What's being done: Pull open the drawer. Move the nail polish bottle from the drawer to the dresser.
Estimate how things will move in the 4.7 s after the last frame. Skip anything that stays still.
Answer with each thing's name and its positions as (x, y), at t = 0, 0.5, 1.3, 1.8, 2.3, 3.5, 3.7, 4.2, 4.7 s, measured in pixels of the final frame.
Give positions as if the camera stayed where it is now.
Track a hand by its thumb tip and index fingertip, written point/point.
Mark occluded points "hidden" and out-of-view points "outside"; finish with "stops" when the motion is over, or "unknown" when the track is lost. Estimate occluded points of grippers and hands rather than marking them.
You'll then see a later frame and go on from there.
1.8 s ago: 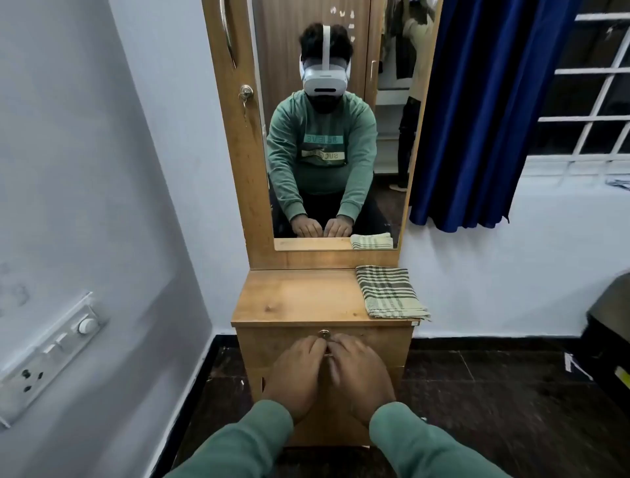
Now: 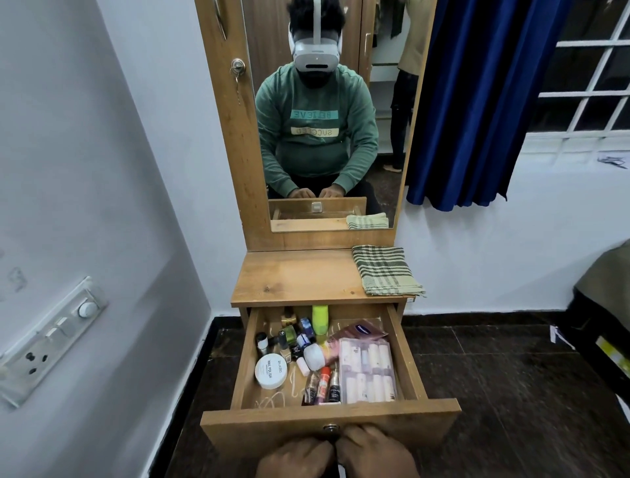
beige nail polish with black cap: (283, 349) (283, 349) (283, 349) (283, 349) (279, 352) (255, 242) stops

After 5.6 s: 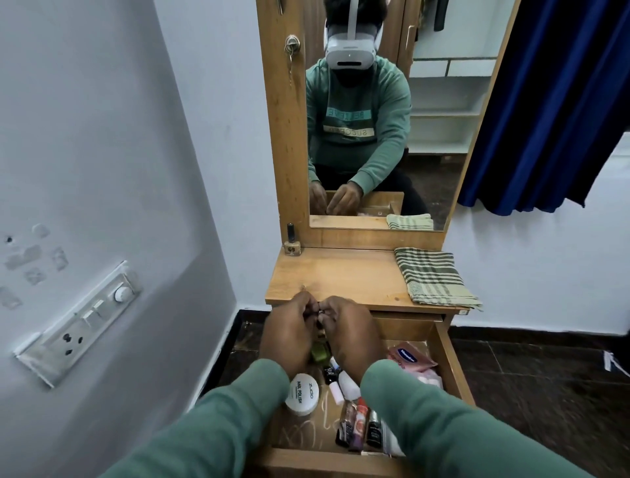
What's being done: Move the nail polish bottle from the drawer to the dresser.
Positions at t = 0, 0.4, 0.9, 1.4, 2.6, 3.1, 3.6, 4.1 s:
orange-yellow nail polish with black cap: (319, 323) (311, 251) (311, 245) (310, 239) stops
glitter nail polish with white-labelled cap: (293, 362) (293, 362) (293, 362) (293, 362) (294, 279) (287, 251) stops
left hand: (307, 318)/(316, 316) (305, 237)/(307, 234) (304, 232)/(308, 229) (307, 262)/(314, 256) (286, 280)/(290, 271) (279, 253)/(282, 247) (277, 257)/(276, 248) (296, 323)/(308, 323)
right hand: (328, 316)/(318, 313) (316, 235)/(308, 231) (314, 231)/(308, 229) (323, 250)/(316, 248) (293, 282)/(292, 271) (288, 253)/(286, 245) (292, 262)/(295, 248) (316, 318)/(310, 312)

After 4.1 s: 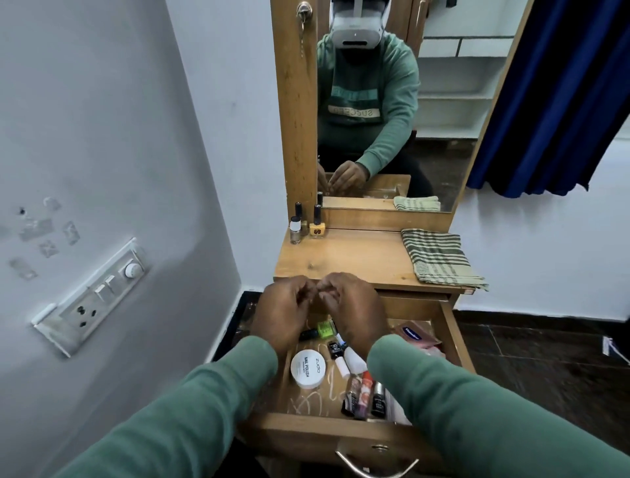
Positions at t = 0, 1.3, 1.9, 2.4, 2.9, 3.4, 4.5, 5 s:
green nail polish with black cap: (321, 330) (326, 333) (321, 238) (313, 231) stops
dark nail polish with pale pink cap: (339, 359) (339, 359) (339, 359) (339, 359) (339, 359) (339, 359) (337, 332) (296, 243)
left hand: (304, 299)/(316, 299) (319, 323)/(328, 318) (315, 243)/(315, 226) (310, 253)/(306, 225) (321, 285)/(330, 272) (335, 353)/(335, 344) (333, 336)/(333, 327) (294, 251)/(292, 240)
right hand: (323, 295)/(318, 289) (336, 340)/(330, 330) (323, 251)/(322, 237) (322, 244)/(318, 236) (327, 269)/(322, 268) (348, 344)/(347, 348) (340, 321)/(330, 333) (298, 252)/(297, 242)

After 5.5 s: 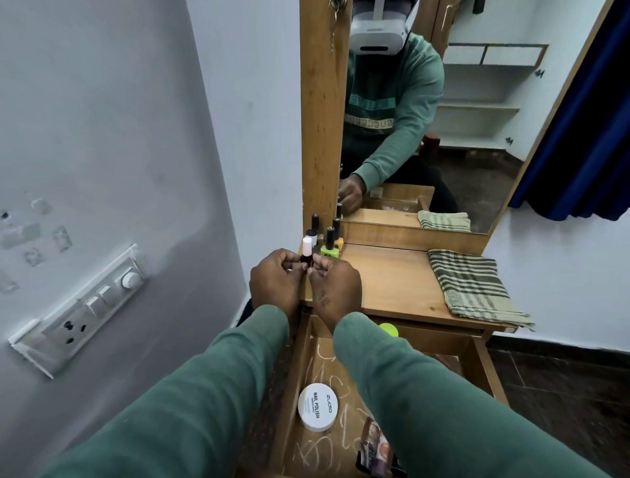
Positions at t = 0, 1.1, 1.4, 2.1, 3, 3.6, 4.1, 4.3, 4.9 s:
blue-and-white nail polish with black cap: (363, 373) (363, 373) (355, 362) (354, 347) (328, 260) stops
small blue spray bottle: (369, 360) (369, 360) (369, 360) (369, 360) (369, 360) (369, 360) (361, 354) (358, 352) (354, 353)
left hand: (301, 264)/(301, 262) (348, 358)/(352, 359) (345, 368)/(355, 370) (353, 363)/(370, 341) (327, 285)/(323, 255) (333, 300)/(340, 272) (354, 354)/(364, 355) (353, 356)/(361, 358) (346, 364)/(360, 364)
right hand: (313, 268)/(318, 254) (373, 361)/(365, 363) (368, 358)/(357, 360) (343, 346)/(353, 321) (337, 274)/(333, 258) (363, 294)/(357, 280) (377, 369)/(363, 365) (377, 369)/(365, 364) (372, 363)/(353, 359)

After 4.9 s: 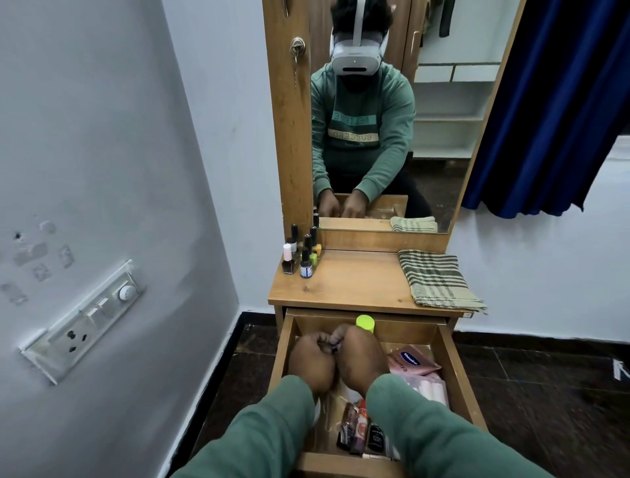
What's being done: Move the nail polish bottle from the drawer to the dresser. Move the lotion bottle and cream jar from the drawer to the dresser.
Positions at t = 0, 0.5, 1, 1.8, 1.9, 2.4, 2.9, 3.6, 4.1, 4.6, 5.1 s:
small blue spray bottle: (333, 345) (334, 298) (340, 243) (331, 242) stops
neon green lotion bottle: (365, 325) (365, 325) (365, 325) (365, 325) (365, 325) (369, 335) (368, 329) (362, 229) (351, 236) (347, 241) (347, 241)
left hand: (327, 355)/(339, 355) (323, 302)/(325, 289) (334, 269)/(338, 255) (343, 273)/(350, 260) (345, 287)/(355, 273) (351, 335)/(358, 324) (357, 333)/(360, 323) (352, 246)/(347, 221) (344, 257)/(337, 231) (360, 271)/(360, 249) (324, 373)/(333, 341)
right hand: (349, 353)/(332, 350) (340, 304)/(333, 300) (343, 244)/(337, 238) (354, 256)/(347, 243) (359, 263)/(349, 252) (374, 336)/(377, 323) (371, 335)/(368, 325) (364, 235)/(365, 225) (355, 246)/(353, 238) (366, 265)/(356, 260) (329, 363)/(321, 360)

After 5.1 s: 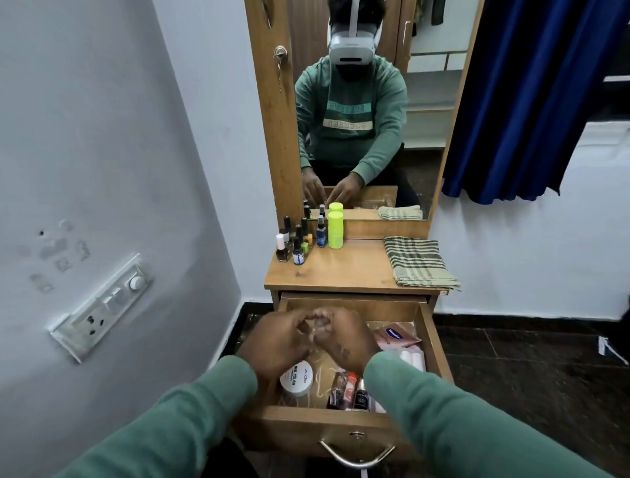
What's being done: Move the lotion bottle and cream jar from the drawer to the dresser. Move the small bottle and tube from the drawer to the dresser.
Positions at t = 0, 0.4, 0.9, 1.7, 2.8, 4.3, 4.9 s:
round white jar: (296, 377) (297, 374) (299, 367) (281, 272) stops
small brownish cosmetic tube: (337, 390) (337, 390) (337, 390) (337, 390) (337, 390) (328, 252) (317, 245)
left hand: (314, 345)/(322, 317) (307, 393)/(301, 346) (306, 377)/(299, 338) (273, 284)/(273, 274) (334, 359)/(332, 354) (323, 264)/(321, 247) (322, 278)/(314, 247)
right hand: (319, 337)/(312, 335) (303, 389)/(303, 361) (307, 381)/(303, 355) (287, 282)/(292, 260) (352, 331)/(344, 327) (324, 261)/(327, 250) (318, 252)/(317, 245)

